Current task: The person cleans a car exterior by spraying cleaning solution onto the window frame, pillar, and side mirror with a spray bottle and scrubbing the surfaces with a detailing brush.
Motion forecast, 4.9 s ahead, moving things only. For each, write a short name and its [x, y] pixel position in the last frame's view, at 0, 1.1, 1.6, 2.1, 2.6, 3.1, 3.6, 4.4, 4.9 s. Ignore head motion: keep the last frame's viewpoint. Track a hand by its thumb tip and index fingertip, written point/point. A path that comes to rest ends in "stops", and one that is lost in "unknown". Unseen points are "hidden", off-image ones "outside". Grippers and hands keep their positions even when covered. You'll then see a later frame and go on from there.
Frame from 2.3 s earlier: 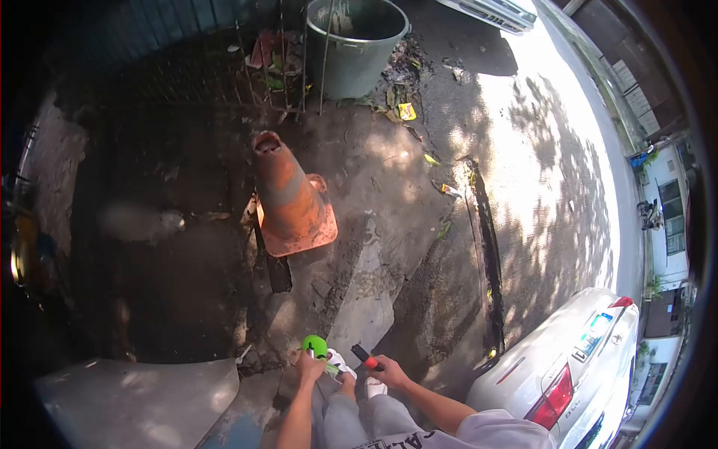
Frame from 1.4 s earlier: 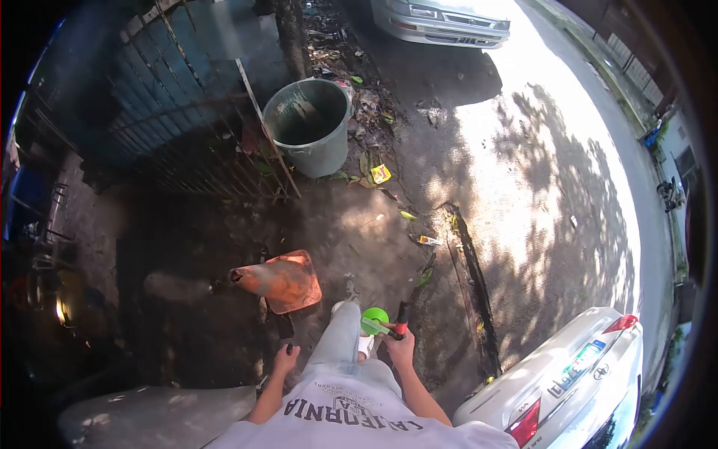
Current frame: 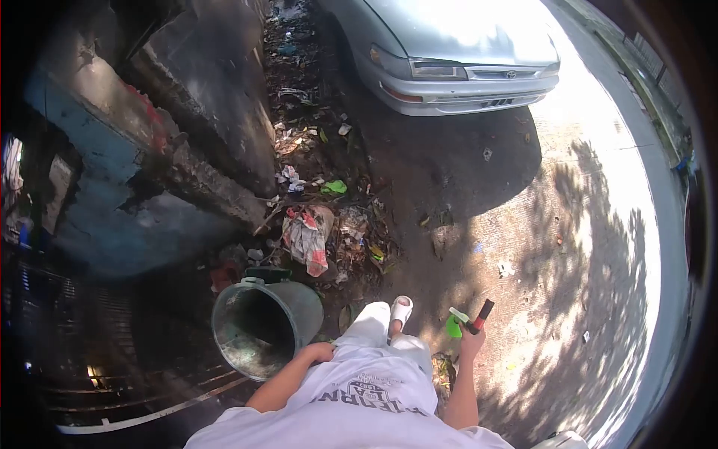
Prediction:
green spray bottle: [454, 324] [376, 85] [324, 26] [295, 22] [268, 7] outside outside outside outside
black and red detailing brush: [480, 320] [388, 79] [341, 17] [330, 20] outside outside outside outside outside
left hand: [333, 362]/[336, 353] [357, 133]/[355, 141] [335, 31]/[328, 29] [290, 21]/[292, 24] [276, 4]/[279, 5] outside outside outside outside
right hand: [460, 323]/[468, 323] [382, 87]/[380, 85] [331, 18]/[331, 21] [328, 21]/[327, 22] [293, 0]/[301, 0] outside outside outside outside

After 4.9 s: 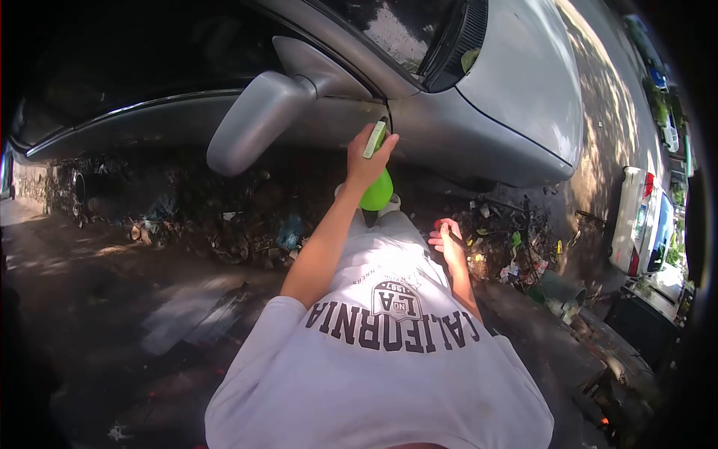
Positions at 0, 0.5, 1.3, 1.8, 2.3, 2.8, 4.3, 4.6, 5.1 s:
green spray bottle: [376, 180] [405, 171] [391, 153] [373, 159] [379, 159] [326, 130] [382, 180] [356, 169] [326, 185]
black and red detailing brush: [451, 235] [461, 256] [458, 250] [456, 248] [468, 248] [460, 253] [466, 266] [463, 260] [449, 228]
left hand: [395, 137]/[387, 136] [422, 128]/[410, 124] [402, 102]/[387, 102] [363, 102]/[363, 107] [372, 102]/[372, 109] [297, 60]/[305, 72] [379, 132]/[376, 139] [342, 123]/[338, 130] [325, 142]/[323, 144]
right hand: [446, 222]/[440, 221] [458, 244]/[454, 243] [462, 241]/[457, 241] [456, 238]/[452, 240] [467, 238]/[463, 241] [459, 243]/[456, 244] [467, 256]/[462, 259] [459, 250]/[457, 251] [443, 216]/[439, 209]

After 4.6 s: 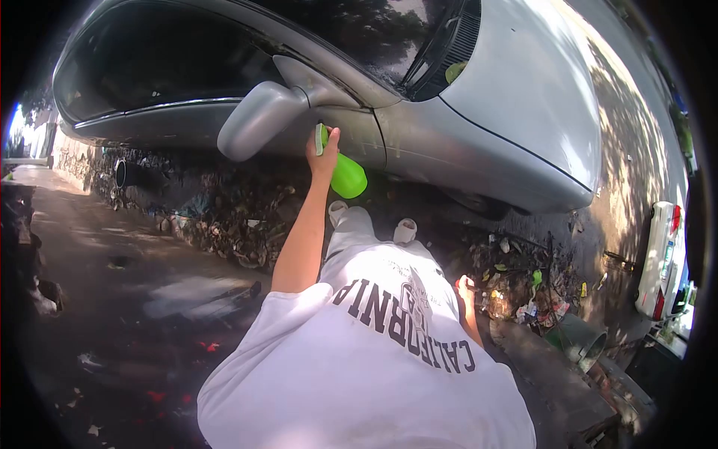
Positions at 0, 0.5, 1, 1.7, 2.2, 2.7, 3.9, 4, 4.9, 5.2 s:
green spray bottle: [342, 169] [317, 183] [266, 202] [253, 202] [255, 196] [258, 192] stops
black and red detailing brush: [464, 284] [438, 238] [314, 143] [327, 130] [376, 141] [339, 133] [403, 142] [379, 138] [398, 139] [396, 139]
left hand: [331, 128]/[329, 135] [318, 145]/[318, 147] [278, 177]/[281, 173] [268, 184]/[270, 175] [270, 179]/[273, 172] [272, 178]/[273, 170] [276, 177]/[276, 167] stops
right hand: [461, 272]/[460, 275] [430, 224]/[430, 220] [310, 133]/[307, 129] [308, 113]/[318, 113] [354, 113]/[363, 114] [317, 114]/[323, 115] [381, 116]/[383, 118] [358, 115]/[360, 117] [373, 116]/[375, 119] [371, 117]/[375, 119]

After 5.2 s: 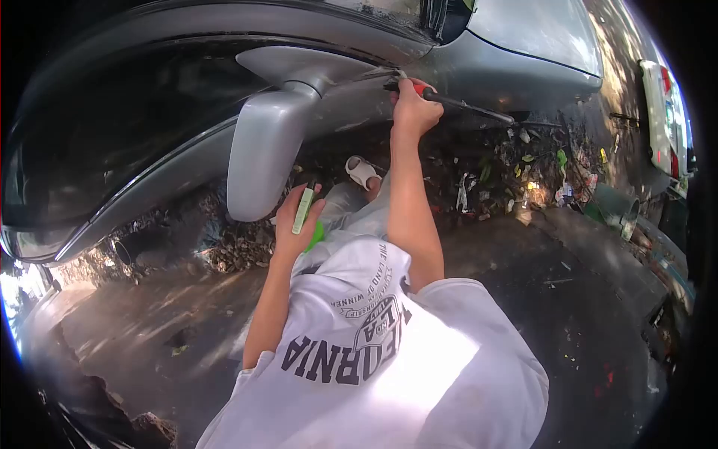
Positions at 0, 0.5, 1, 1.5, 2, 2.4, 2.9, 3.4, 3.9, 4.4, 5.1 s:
green spray bottle: [311, 226] [308, 226] [307, 222] [315, 215] [326, 208] [329, 203] [334, 205] [325, 210] [318, 210] [312, 207] [331, 194]
black and red detailing brush: [444, 99] [392, 93] [478, 109] [459, 90] [461, 96] [433, 90] [367, 97] [390, 99] [411, 93] [393, 88] [300, 50]
right hand: [402, 80]/[405, 80] [358, 86]/[365, 87] [438, 63]/[445, 64] [421, 60]/[426, 61] [442, 61]/[450, 57] [413, 53]/[416, 45] [359, 45]/[360, 39] [374, 49]/[376, 41] [395, 52]/[395, 45] [371, 42]/[367, 36] [241, 9]/outside

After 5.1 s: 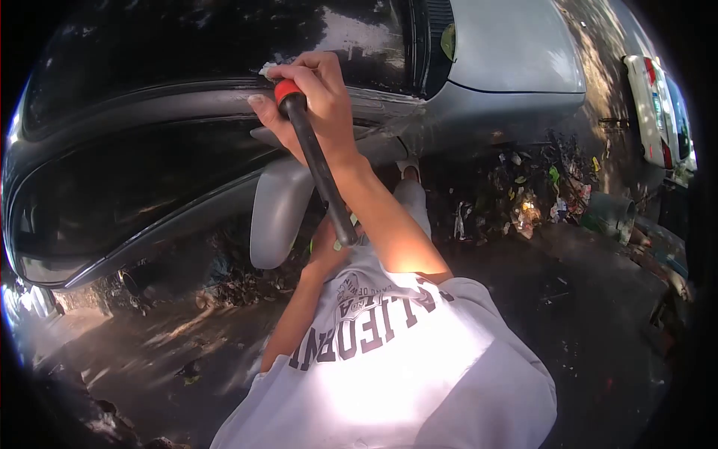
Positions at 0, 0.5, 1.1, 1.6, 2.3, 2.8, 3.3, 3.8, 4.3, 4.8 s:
green spray bottle: [335, 241] [357, 219] [374, 211] [385, 208] [384, 215] [343, 225] [302, 248] [290, 264] [274, 272] [273, 281]
black and red detailing brush: [307, 140] [394, 118] [461, 70] [441, 98] [428, 105] [348, 142] [333, 157] [296, 160] [407, 156] [316, 176]
left hand: [364, 229]/[353, 211] [388, 213]/[378, 192] [402, 204]/[392, 185] [413, 190]/[398, 177] [412, 193]/[393, 179] [370, 201]/[351, 186] [337, 232]/[325, 216] [320, 252]/[315, 241] [304, 253]/[297, 245] [297, 260]/[287, 251]
right hand: [256, 102]/[277, 77] [339, 91]/[349, 84] [442, 75]/[445, 72] [391, 96]/[387, 89] [374, 95]/[375, 87] [304, 107]/[299, 99] [301, 106]/[285, 99] [266, 110]/[250, 105] [378, 122]/[379, 113] [294, 134]/[280, 125]

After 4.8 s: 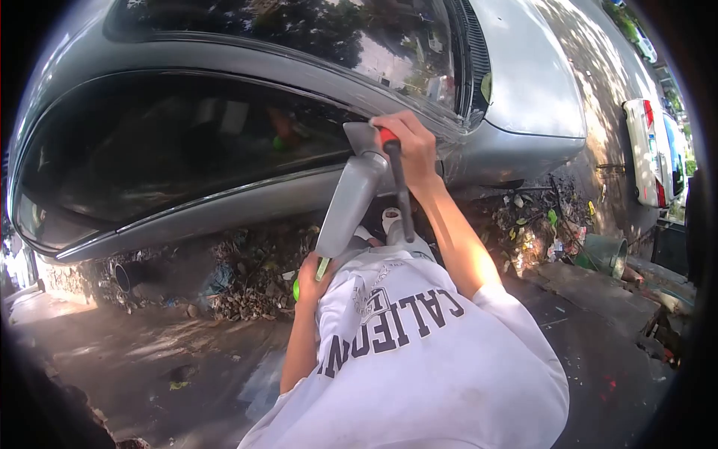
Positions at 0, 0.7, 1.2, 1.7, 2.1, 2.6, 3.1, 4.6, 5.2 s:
green spray bottle: [307, 282] [322, 280] [324, 292] [294, 277] [278, 278] [275, 276] [281, 269] [275, 286] [209, 189]
black and red detailing brush: [397, 172] [427, 178] [445, 179] [419, 182] [444, 183] [373, 176] [405, 181] [382, 170] [344, 160]
left hand: [335, 263]/[326, 254] [338, 271]/[325, 265] [337, 279]/[329, 274] [307, 269]/[301, 263] [291, 271]/[285, 267] [289, 273]/[284, 268] [295, 265]/[290, 261] [290, 267]/[279, 260] [218, 106]/[222, 114]
right hand: [383, 135]/[377, 123] [416, 143]/[419, 134] [425, 149]/[430, 139] [404, 144]/[407, 135] [420, 143]/[427, 137] [375, 127]/[377, 119] [409, 139]/[412, 132] [357, 118]/[353, 107] [321, 109]/[317, 98]

